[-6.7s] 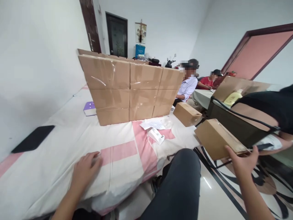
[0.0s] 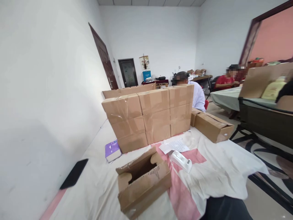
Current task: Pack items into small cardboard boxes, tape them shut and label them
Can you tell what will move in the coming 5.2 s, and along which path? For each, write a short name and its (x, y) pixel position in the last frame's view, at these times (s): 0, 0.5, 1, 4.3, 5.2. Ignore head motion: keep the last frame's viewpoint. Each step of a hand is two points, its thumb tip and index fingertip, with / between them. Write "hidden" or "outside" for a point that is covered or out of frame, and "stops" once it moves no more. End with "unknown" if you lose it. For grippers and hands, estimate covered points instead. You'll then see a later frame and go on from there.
small cardboard box with scribbled flaps: (144, 182) (136, 184) (134, 182) (151, 179) (148, 174)
purple packet: (113, 150) (111, 150) (110, 148) (160, 182) hidden

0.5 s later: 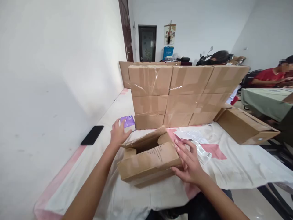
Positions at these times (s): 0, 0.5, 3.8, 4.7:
small cardboard box with scribbled flaps: (149, 159) (148, 157) (172, 161) (165, 155)
purple packet: (128, 123) (126, 121) (200, 173) hidden
left hand: (129, 130)/(125, 121) (135, 124)/(124, 119) (149, 156)/(148, 139) (168, 167)/(169, 153)
right hand: (173, 163)/(176, 146) (172, 161)/(168, 159) (214, 163)/(203, 142) (203, 145)/(206, 151)

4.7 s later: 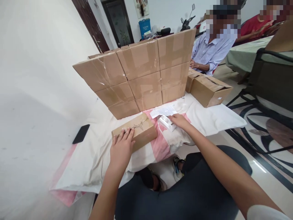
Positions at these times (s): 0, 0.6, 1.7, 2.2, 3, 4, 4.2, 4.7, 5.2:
left hand: (132, 140)/(134, 130) (174, 127)/(165, 114) (174, 127)/(164, 114) (174, 127)/(164, 114) (174, 128)/(164, 114) (174, 127)/(165, 114) (171, 125)/(169, 120) (168, 131)/(170, 132) (107, 147)/(115, 150)
right hand: (169, 117)/(172, 121) (170, 117)/(171, 122) (173, 126)/(182, 126) (174, 126)/(182, 126) (176, 125)/(183, 126) (175, 124)/(184, 128) (174, 124)/(183, 130) (171, 131)/(175, 133) (152, 123)/(147, 114)

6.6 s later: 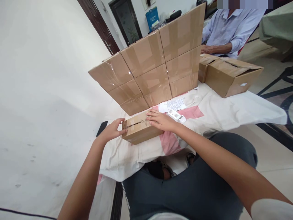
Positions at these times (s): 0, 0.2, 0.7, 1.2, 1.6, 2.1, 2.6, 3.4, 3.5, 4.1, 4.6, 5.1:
small cardboard box with scribbled flaps: (142, 127) (142, 127) (142, 126) (134, 122) stops
sheet of blue-bordered labels: (173, 105) (173, 105) (173, 105) (168, 105) (166, 104) (170, 106) (170, 111) (171, 110) (172, 111) (173, 113) (181, 102) (174, 99)
left hand: (126, 130)/(126, 121) (128, 126)/(126, 119) (126, 122)/(124, 119) (188, 142)/(191, 141) (184, 134)/(188, 133) (175, 121)/(171, 115) (180, 121)/(170, 112) (173, 119)/(169, 117) (172, 119)/(169, 119) (170, 121)/(172, 121) (168, 118)/(171, 120) (170, 118)/(173, 120)

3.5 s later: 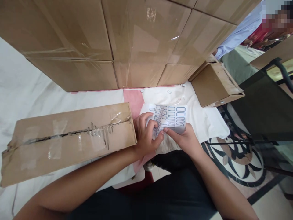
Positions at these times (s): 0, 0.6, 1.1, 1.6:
sheet of blue-bordered labels: (167, 119) (168, 124) (184, 108) (174, 97)
left hand: (162, 131)/(157, 129) (157, 132)/(160, 131) (155, 127)/(158, 129) (159, 128)/(161, 130)
right hand: (163, 129)/(161, 124) (163, 132)/(162, 133) (184, 113)/(182, 108) (168, 128)/(164, 126)

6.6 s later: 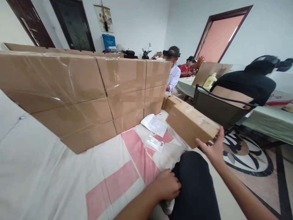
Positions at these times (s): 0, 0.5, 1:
small cardboard box with scribbled flaps: (191, 123) (172, 139) hidden
left hand: (180, 194)/(175, 188) (185, 193)/(183, 189) unknown

